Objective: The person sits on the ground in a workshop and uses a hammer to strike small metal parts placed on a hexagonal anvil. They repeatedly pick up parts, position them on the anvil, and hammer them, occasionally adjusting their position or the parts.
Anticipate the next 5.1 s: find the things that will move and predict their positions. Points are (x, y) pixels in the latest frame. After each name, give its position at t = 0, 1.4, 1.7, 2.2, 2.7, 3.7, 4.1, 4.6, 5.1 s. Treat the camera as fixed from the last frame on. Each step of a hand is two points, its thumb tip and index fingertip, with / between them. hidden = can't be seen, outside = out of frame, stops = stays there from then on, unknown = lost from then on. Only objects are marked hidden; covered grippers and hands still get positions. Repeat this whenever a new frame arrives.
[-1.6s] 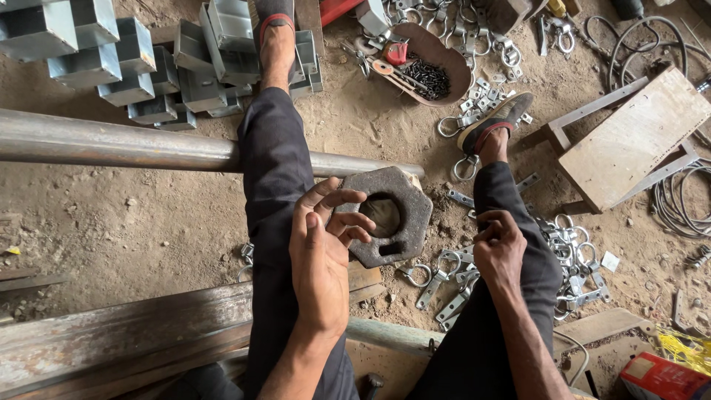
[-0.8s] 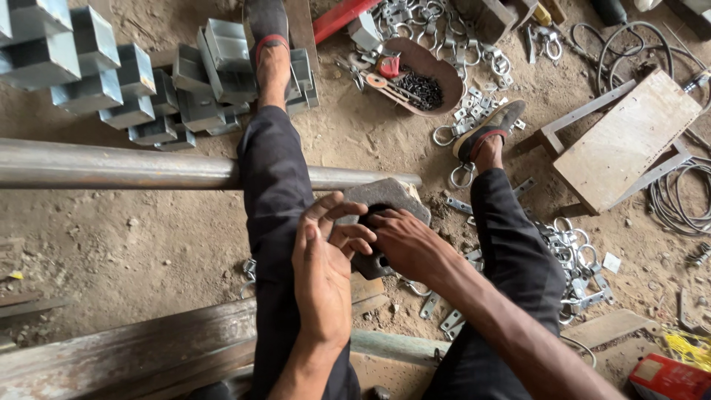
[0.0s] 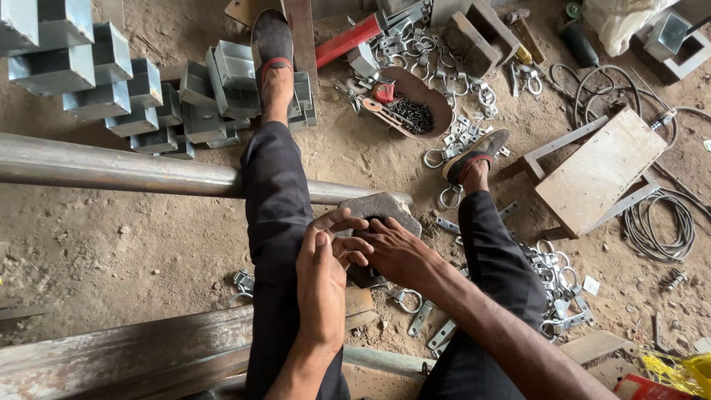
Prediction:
hammer with a steel handle: hidden hidden hidden (603, 392) (466, 243) (446, 245) (433, 252) (453, 242) (456, 269)
left hand: (319, 233)/(347, 213) (413, 309)/(402, 249) (403, 308)/(407, 253) (396, 306)/(410, 259) (398, 310)/(409, 261) (401, 307)/(399, 274) (384, 316)/(388, 281) (375, 319)/(381, 315) (379, 309)/(391, 269)
right hand: (363, 259)/(347, 242) (559, 363)/(575, 345) (574, 379)/(586, 358) (582, 376)/(591, 345) (459, 253)/(467, 217) (444, 250)/(448, 214) (431, 261)/(437, 219) (447, 246)/(453, 214) (455, 263)/(456, 237)

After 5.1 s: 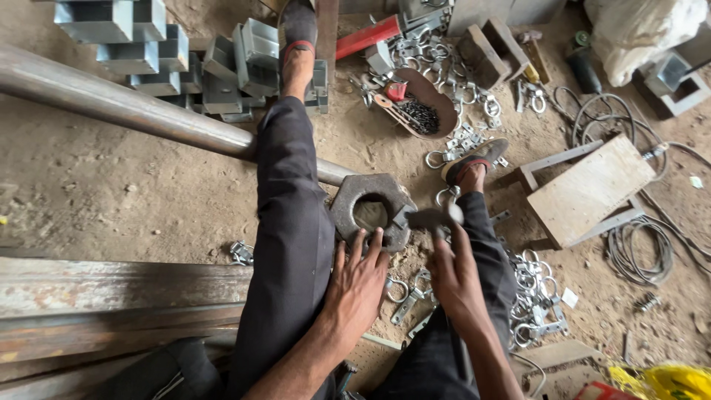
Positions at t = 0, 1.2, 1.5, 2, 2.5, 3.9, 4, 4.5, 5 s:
hammer with a steel handle: (442, 250) (447, 291) (444, 294) (440, 293) (440, 293) (439, 295) (439, 297) (444, 300) (452, 301)
left hand: (365, 283)/(381, 247) (402, 265)/(403, 223) (400, 266)/(403, 224) (398, 267)/(401, 224) (399, 265)/(400, 222) (395, 380)/(384, 349) outside (350, 377)/(350, 363) (345, 365)/(341, 356)
right hand: (441, 243)/(445, 221) (454, 269)/(446, 268) (450, 269)/(441, 269) (445, 270)/(437, 270) (444, 271)/(437, 272) (445, 267)/(436, 267) (444, 267)/(436, 269) (449, 270)/(440, 268) (458, 273)/(446, 265)

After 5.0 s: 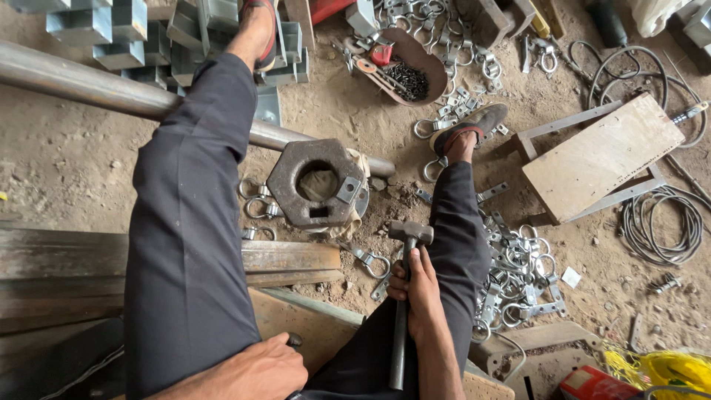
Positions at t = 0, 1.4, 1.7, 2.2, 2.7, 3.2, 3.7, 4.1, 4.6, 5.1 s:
hammer with a steel handle: (405, 280) (398, 280) (397, 280) (396, 281) (396, 282) (399, 282) (422, 287) (412, 243) (364, 204) (406, 252)
left hand: (289, 340)/(288, 330) (313, 335)/(305, 334) (320, 338)/(310, 338) (320, 341)/(307, 342) (323, 270)/(335, 274) (324, 270)/(330, 279) (330, 267)/(339, 223) (328, 259)/(338, 201) (329, 245)/(333, 195) (334, 244)/(341, 194)
right hand: (413, 251)/(404, 244) (405, 252)/(399, 241) (403, 251)/(399, 241) (403, 252)/(398, 241) (405, 247)/(398, 251) (406, 249)/(400, 248) (431, 257)/(418, 264) (402, 236)/(430, 209) (356, 210)/(373, 172) (406, 234)/(420, 219)

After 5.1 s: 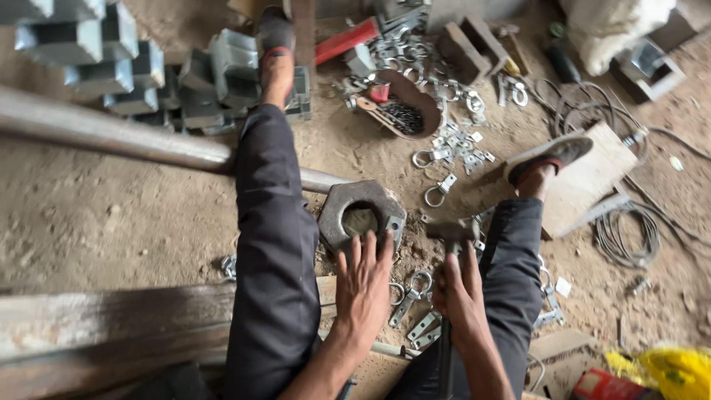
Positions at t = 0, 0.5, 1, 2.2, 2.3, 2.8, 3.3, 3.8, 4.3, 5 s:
small metal plate with a hole: (394, 227) (393, 230) (391, 233) (385, 250) (387, 249) (390, 235) (392, 243) (395, 240) (408, 249) (404, 248)
hammer with a steel handle: (450, 278) (436, 306) (436, 308) (408, 251) (416, 248) (437, 323) (433, 316) stops
left hand: (378, 276)/(384, 227) (400, 248)/(386, 242) (388, 234)/(373, 230) (373, 291)/(367, 250) (373, 297)/(369, 251) (393, 244)/(374, 235) (400, 245)/(395, 238) (400, 248)/(394, 228) (404, 250)/(401, 251) (410, 252)/(405, 238)
right hand: (450, 261)/(457, 245) (440, 285)/(436, 284) (439, 280)/(435, 285) (406, 255)/(419, 217) (412, 250)/(422, 215) (445, 292)/(436, 296) (434, 287)/(430, 291) stops

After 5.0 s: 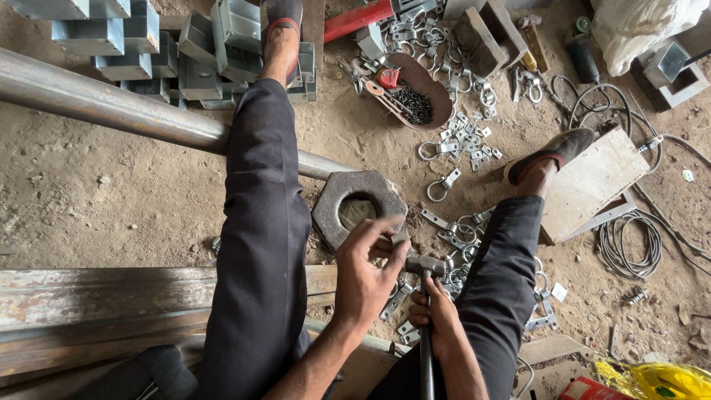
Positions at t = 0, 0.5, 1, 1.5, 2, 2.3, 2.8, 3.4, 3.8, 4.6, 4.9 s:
small metal plate with a hole: (400, 237) (404, 241) (395, 241) (398, 241) (408, 242) (412, 244) (421, 257) (378, 250) (397, 273) (525, 149) (525, 149)
hammer with a steel handle: (425, 310) (425, 310) (429, 314) (428, 312) (439, 286) (440, 294) (416, 298) (382, 275) (379, 253) (378, 254) (367, 253)
left hand: (406, 242)/(402, 226) (409, 245)/(404, 237) (400, 247)/(397, 231) (400, 250)/(397, 231) (407, 249)/(406, 236) (412, 253)/(411, 241) (422, 258)/(422, 251) (401, 251)/(394, 243) (421, 271)/(419, 258) (402, 250)/(377, 209) (394, 262)/(375, 226)
right hand: (428, 279)/(425, 281) (429, 279)/(425, 283) (430, 281)/(428, 290) (432, 281)/(427, 288) (448, 286)/(426, 270) (454, 296)/(433, 299) (419, 287)/(414, 257) (406, 261)/(392, 253) (437, 270)/(426, 273) (443, 246)/(444, 238) (412, 238)/(413, 231)

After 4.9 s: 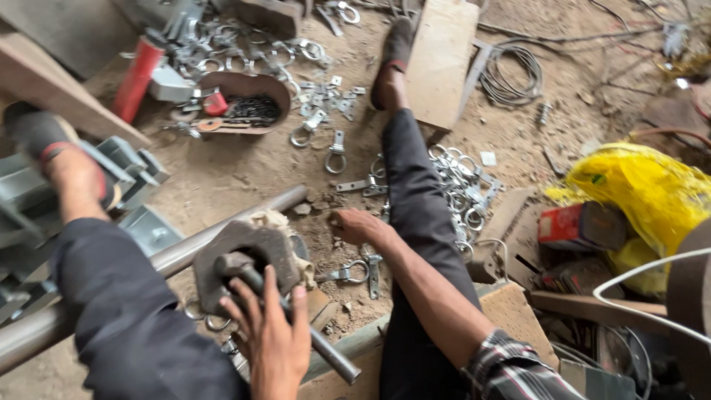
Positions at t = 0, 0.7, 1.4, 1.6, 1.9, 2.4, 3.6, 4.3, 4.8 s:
hammer with a steel handle: (273, 300) (278, 300) (278, 300) (278, 300) (278, 300) (278, 300) (353, 258) (352, 268) (347, 273)
metal ring with a hinged strap: hidden (470, 174) (486, 201) (477, 157) (316, 306) (251, 327) (241, 276) (239, 265) (236, 261)
left hand: (299, 290)/(266, 268) (204, 341)/(181, 314) (247, 297)/(227, 271) (220, 295)/(224, 266) (205, 323)/(276, 290) (210, 368)/(252, 335) (240, 316)/(206, 315) (214, 319)/(193, 325) (203, 315)/(204, 321)
right hand: (328, 229)/(326, 221) (456, 169)/(456, 178) (480, 196)/(476, 201) (487, 180)/(484, 188) (376, 275)/(376, 282) (324, 285)/(331, 288) (374, 276)/(365, 288) (368, 282)/(364, 295) (364, 279)/(359, 298)

